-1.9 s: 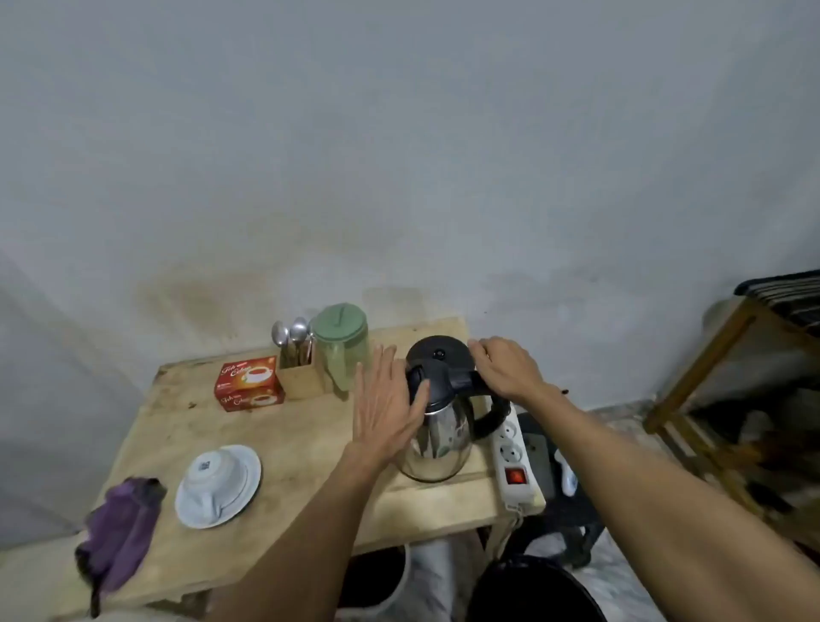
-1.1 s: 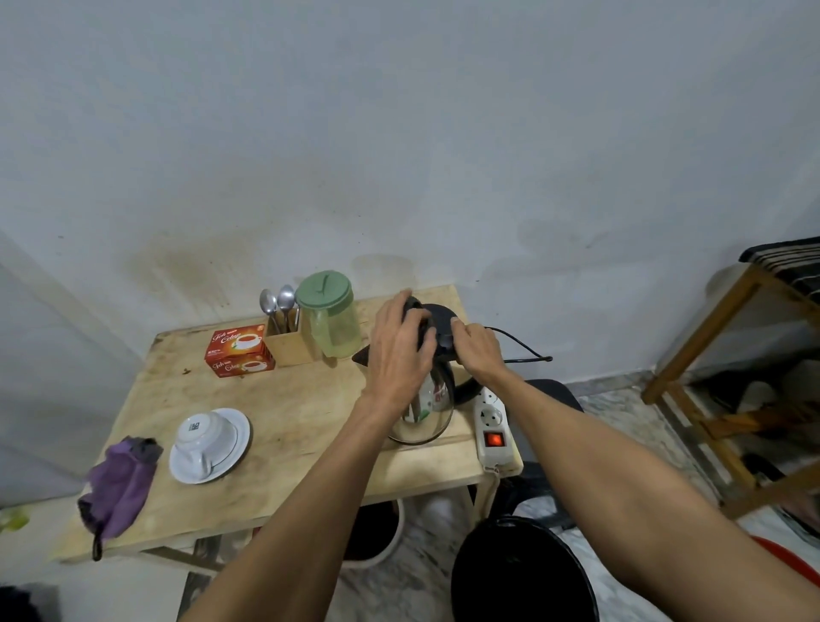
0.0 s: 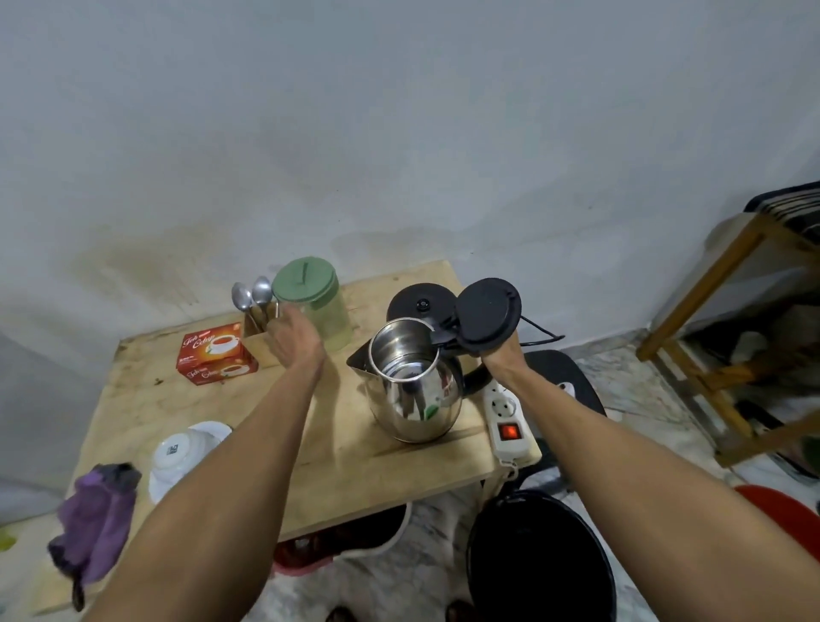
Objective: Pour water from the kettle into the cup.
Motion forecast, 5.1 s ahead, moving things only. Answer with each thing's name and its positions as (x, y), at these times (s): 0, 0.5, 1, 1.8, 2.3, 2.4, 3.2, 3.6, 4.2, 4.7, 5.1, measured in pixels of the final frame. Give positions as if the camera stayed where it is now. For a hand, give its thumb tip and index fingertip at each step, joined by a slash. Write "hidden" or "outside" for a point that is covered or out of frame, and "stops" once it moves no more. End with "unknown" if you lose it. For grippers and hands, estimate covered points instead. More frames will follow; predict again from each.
green plastic pitcher with lid: (313, 301) (321, 309) (303, 316) (312, 348) (321, 348) (321, 346) (322, 339) stops
left hand: (281, 305)/(296, 317) (286, 297)/(312, 308) (250, 282)/(275, 308) (319, 265)/(290, 310) (341, 270)/(307, 305) (345, 270)/(310, 305) (354, 268)/(315, 300) (352, 266)/(316, 297) stops

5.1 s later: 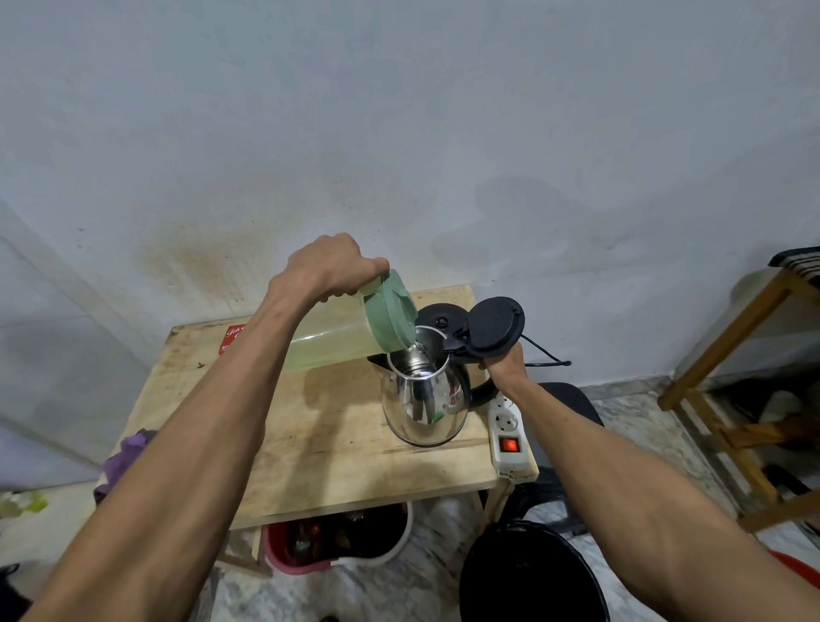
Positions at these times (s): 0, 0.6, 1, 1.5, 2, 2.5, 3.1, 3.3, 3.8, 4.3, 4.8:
steel electric kettle with black lid and handle: (425, 391) (426, 390) (424, 390) (425, 388) (426, 387) (426, 388) (438, 394) (429, 384) (431, 387) (427, 386) (427, 313)
green plastic pitcher with lid: (350, 324) (349, 339) (333, 349) (351, 310) (342, 302) stops
left hand: (382, 268)/(348, 291) (351, 275)/(326, 309) (293, 300)/(296, 335) (330, 297)/(348, 307) (335, 301)/(349, 306) (346, 288)/(338, 289) (463, 310)/(452, 289) (420, 332)/(403, 318) (412, 348)/(395, 337) (400, 349)/(383, 330) (384, 391)/(370, 377)
right hand: (474, 346)/(478, 342) (475, 347)/(478, 344) (473, 350)/(479, 349) (479, 349)/(479, 341) (478, 350)/(478, 340) (473, 348)/(475, 345) (488, 328)/(474, 348) (488, 332)/(473, 352) (487, 333)/(475, 351) (480, 325)/(471, 346) (489, 258)/(482, 274)

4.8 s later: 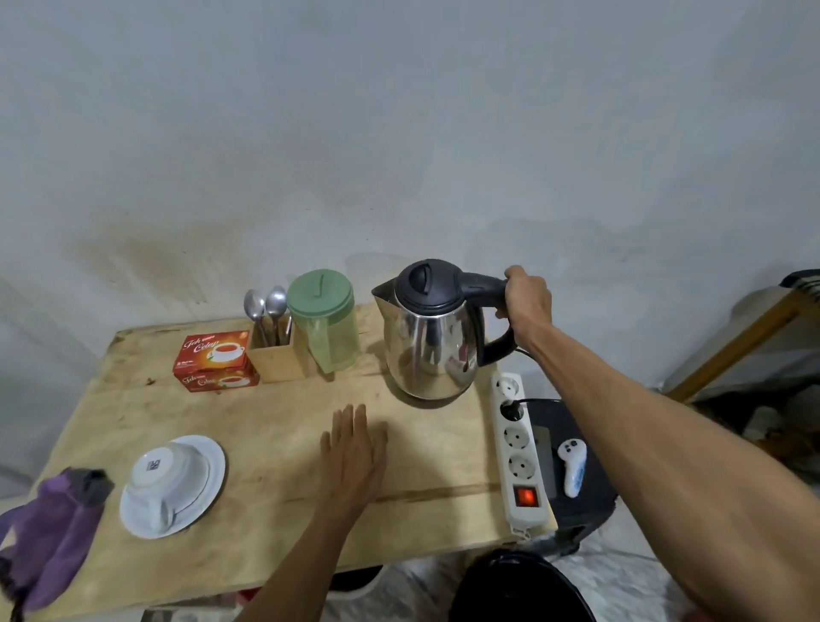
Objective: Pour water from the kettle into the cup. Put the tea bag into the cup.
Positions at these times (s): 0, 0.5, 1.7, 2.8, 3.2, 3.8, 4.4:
steel electric kettle with black lid and handle: (430, 333) (446, 306) (441, 313) stops
left hand: (378, 427)/(360, 406) (392, 430)/(366, 405) (393, 430)/(368, 405) (385, 438)/(363, 415) (270, 486)/(266, 473) (120, 528)/(122, 524) (131, 519)/(133, 525)
right hand: (511, 274)/(500, 293) (522, 254)/(511, 268) (505, 256)/(499, 281) (490, 322)/(497, 334) (326, 405)/(334, 413) (161, 516)/(152, 507) (159, 497)/(166, 492)

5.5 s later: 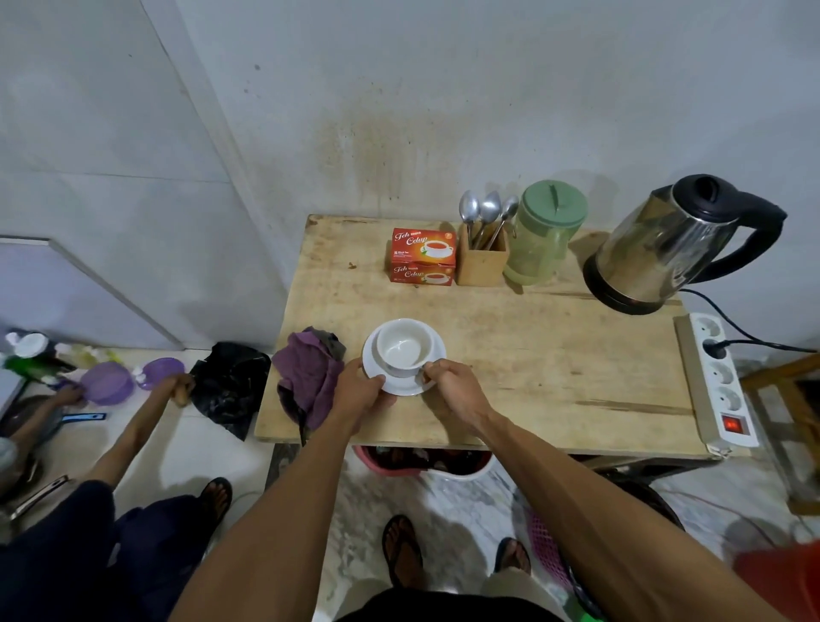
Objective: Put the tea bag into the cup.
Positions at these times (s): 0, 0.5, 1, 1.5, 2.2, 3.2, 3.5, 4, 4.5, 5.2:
white cup: (404, 349) (438, 339) (544, 341) (549, 348) stops
white saucer: (404, 360) (438, 350) (543, 351) (550, 358) stops
left hand: (382, 377)/(379, 361) (415, 369)/(404, 352) (520, 369)/(518, 352) (526, 377)/(514, 360) (500, 375)/(478, 349) (498, 375)/(477, 346) (498, 377)/(477, 349) (496, 377)/(479, 346) (514, 365)/(501, 359) (529, 366)/(517, 352)
right hand: (427, 365)/(425, 383) (463, 359)/(461, 376) (570, 362)/(566, 381) (580, 366)/(577, 383) (597, 379)/(604, 352) (595, 378)/(603, 352) (596, 379)/(604, 352) (596, 379)/(604, 352) (649, 338)/(646, 330) (806, 207)/(784, 207)

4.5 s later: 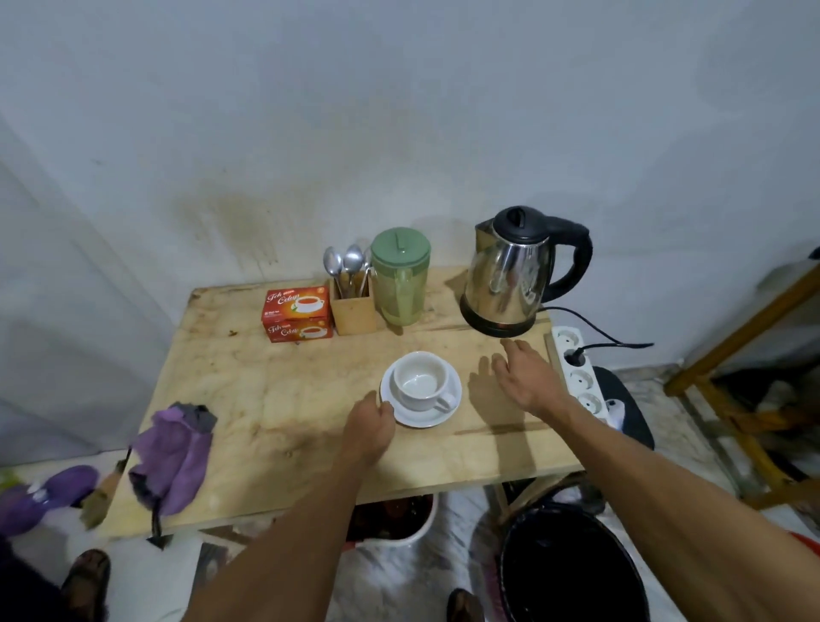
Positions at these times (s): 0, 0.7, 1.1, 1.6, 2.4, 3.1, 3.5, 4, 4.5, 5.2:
steel electric kettle with black lid and handle: (510, 271) (505, 275) (503, 276) (503, 277) (497, 279) (491, 318) stops
left hand: (384, 404)/(378, 401) (399, 403)/(391, 391) (392, 393)/(388, 386) (396, 400)/(388, 389) (394, 399)/(388, 388) (393, 404)/(390, 393) stops
right hand: (498, 355)/(501, 349) (595, 221)/(586, 223) (587, 230)/(568, 230) (582, 210)/(563, 242) (549, 186)/(546, 222) (459, 241)/(489, 261) (440, 257)/(476, 267) stops

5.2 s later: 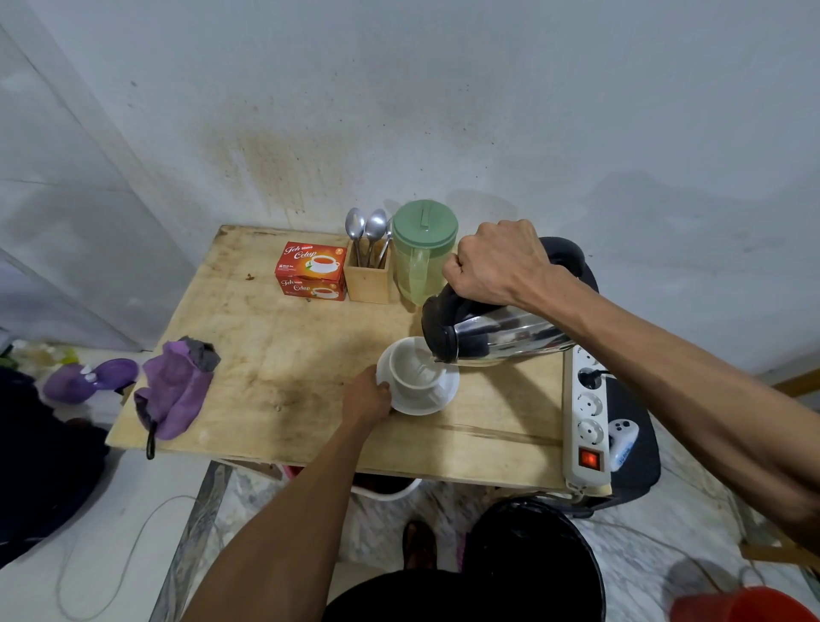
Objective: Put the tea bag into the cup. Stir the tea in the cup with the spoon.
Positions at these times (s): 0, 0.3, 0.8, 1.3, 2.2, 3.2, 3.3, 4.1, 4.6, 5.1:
steel electric kettle with black lid and handle: (506, 322) (506, 321) (505, 320) (505, 320) (507, 337) (539, 261) (540, 261) (545, 264) stops
right hand: (456, 253)/(488, 268) (455, 253)/(489, 268) (454, 252)/(488, 268) (454, 252)/(486, 268) (522, 254)/(546, 280) (622, 233)/(613, 246) (625, 236)/(615, 248) (631, 238)/(624, 250) (634, 244)/(628, 255) (639, 211)/(624, 218)

